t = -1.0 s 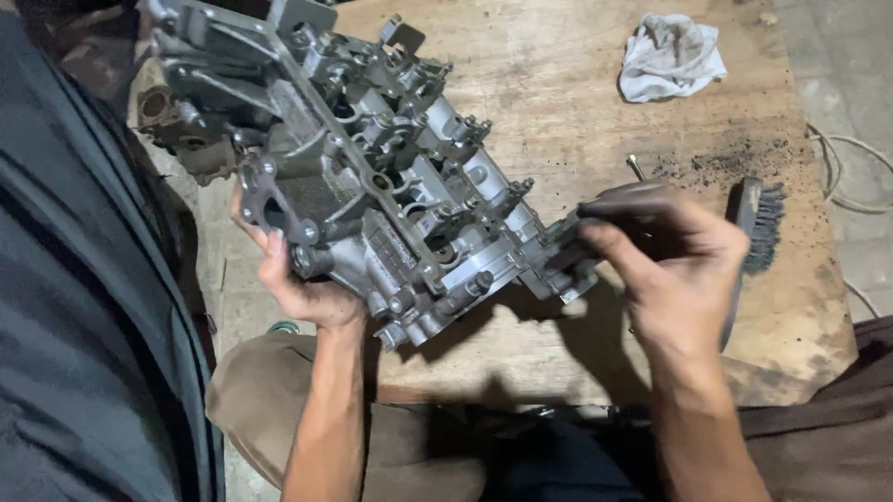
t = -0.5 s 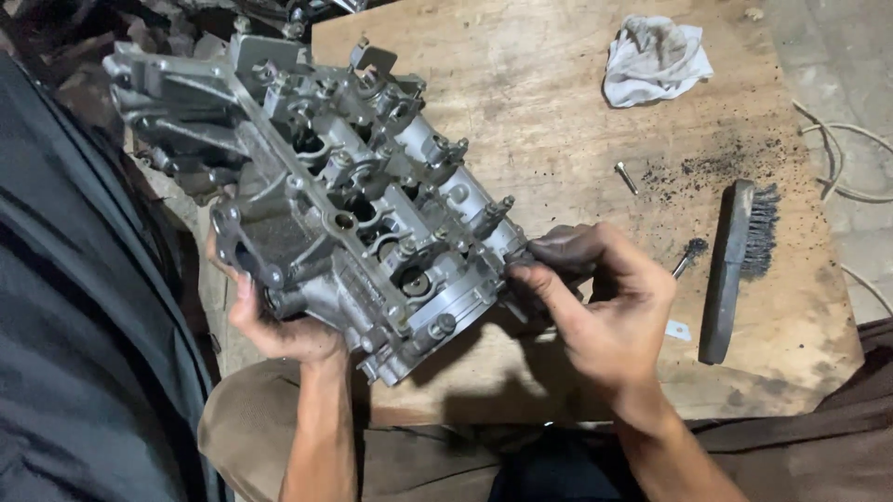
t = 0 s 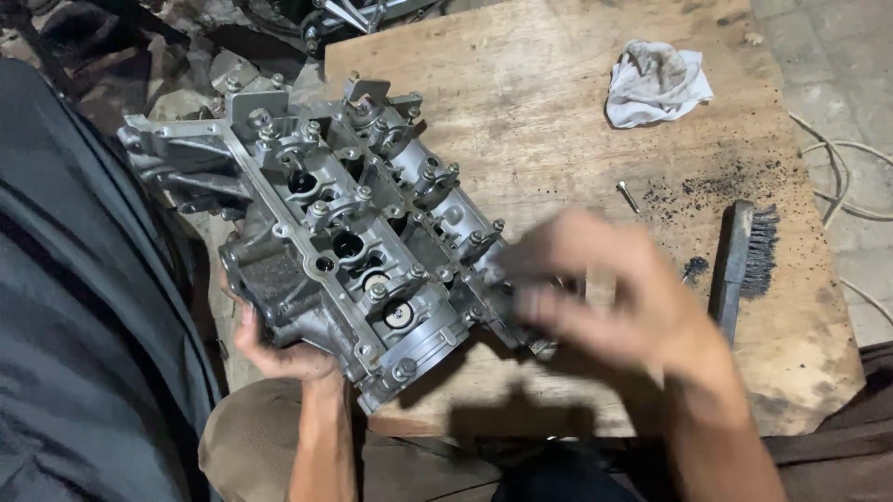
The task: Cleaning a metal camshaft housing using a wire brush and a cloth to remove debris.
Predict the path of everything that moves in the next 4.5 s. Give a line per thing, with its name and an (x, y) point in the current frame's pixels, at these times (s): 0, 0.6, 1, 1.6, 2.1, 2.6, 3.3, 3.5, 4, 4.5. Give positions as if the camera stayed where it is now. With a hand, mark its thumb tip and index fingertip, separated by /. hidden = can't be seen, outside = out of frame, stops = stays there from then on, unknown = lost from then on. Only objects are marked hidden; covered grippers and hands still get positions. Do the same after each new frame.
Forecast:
metal camshaft housing: (349, 237) (344, 236) (349, 237) (339, 237) (351, 247) (350, 250) (353, 238) (363, 228) (337, 218) (363, 196)
small metal bolt: (628, 197) (628, 197) (628, 197) (493, 138) (343, 72) (336, 85) hidden hidden hidden hidden
left hand: (260, 319)/(268, 298) (242, 309)/(243, 257) (247, 308)/(252, 255) (250, 313)/(253, 289) (249, 324)/(244, 284) (237, 323)/(226, 254) (243, 308)/(224, 242) (261, 295)/(234, 235) (274, 276)/(245, 242) (424, 254)/(428, 227)
right hand: (514, 289)/(507, 269) (398, 90)/(365, 81) (471, 122)/(483, 132) (529, 123)/(531, 108) (379, 70)/(386, 57) (380, 101)/(370, 84) (376, 76)/(385, 72) (380, 69)/(393, 74) (541, 267)/(539, 225) (543, 272)/(530, 243)

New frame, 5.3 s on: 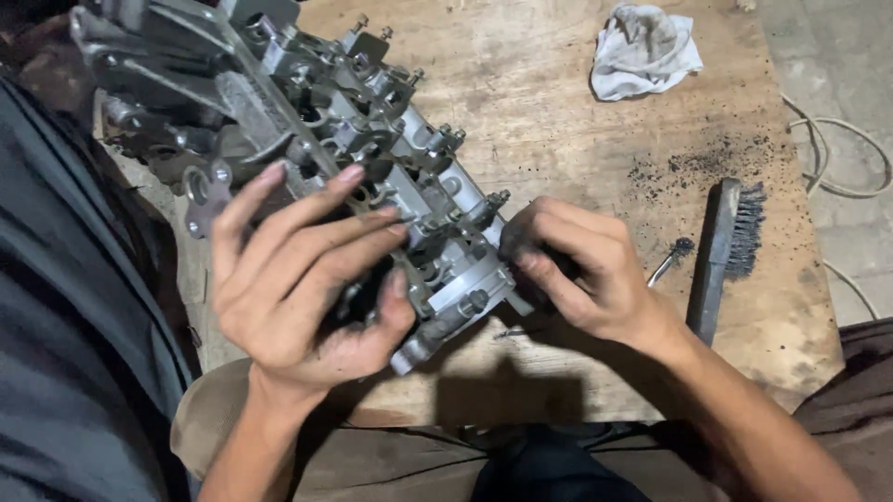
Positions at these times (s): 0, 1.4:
left hand: (405, 258)/(401, 241) (474, 314)/(449, 289)

